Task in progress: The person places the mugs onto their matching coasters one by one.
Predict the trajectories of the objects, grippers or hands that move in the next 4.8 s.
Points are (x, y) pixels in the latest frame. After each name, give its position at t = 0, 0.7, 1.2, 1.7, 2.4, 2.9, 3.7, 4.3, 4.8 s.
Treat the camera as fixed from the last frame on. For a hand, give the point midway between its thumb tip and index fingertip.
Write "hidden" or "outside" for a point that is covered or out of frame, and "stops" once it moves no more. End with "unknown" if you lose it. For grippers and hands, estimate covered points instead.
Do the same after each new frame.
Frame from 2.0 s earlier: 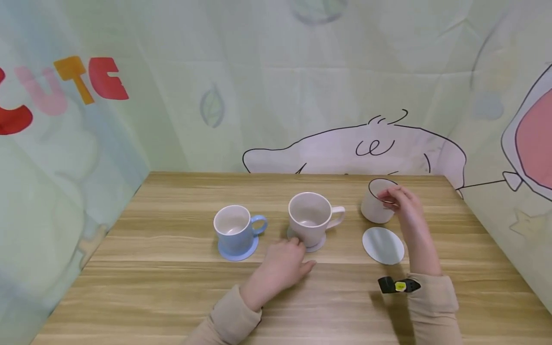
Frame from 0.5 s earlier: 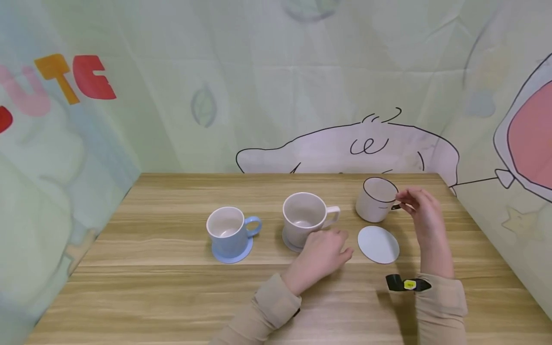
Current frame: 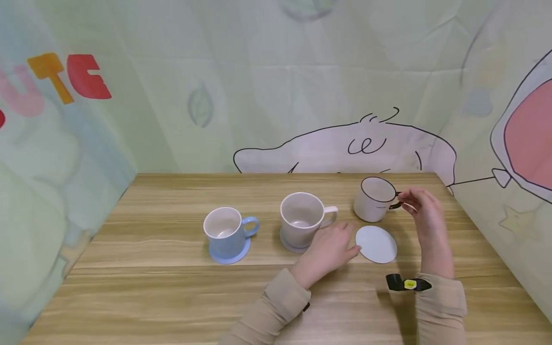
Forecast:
right hand: (395, 189) (392, 189) (394, 188) (383, 189) (382, 192) (382, 191) (384, 191) stops

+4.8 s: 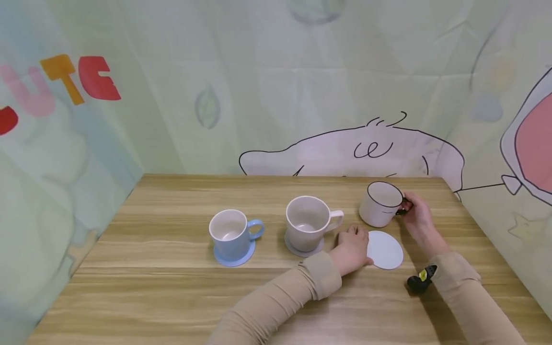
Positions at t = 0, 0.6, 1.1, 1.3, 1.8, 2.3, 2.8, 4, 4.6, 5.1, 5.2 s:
white mug with black rim and handle: (381, 204) (383, 204) (384, 205) (386, 206) (387, 209) (390, 214) (391, 219) (392, 233) (392, 237) stops
right hand: (394, 195) (396, 196) (399, 196) (401, 197) (404, 199) (406, 203) (408, 207) (411, 220) (410, 224) stops

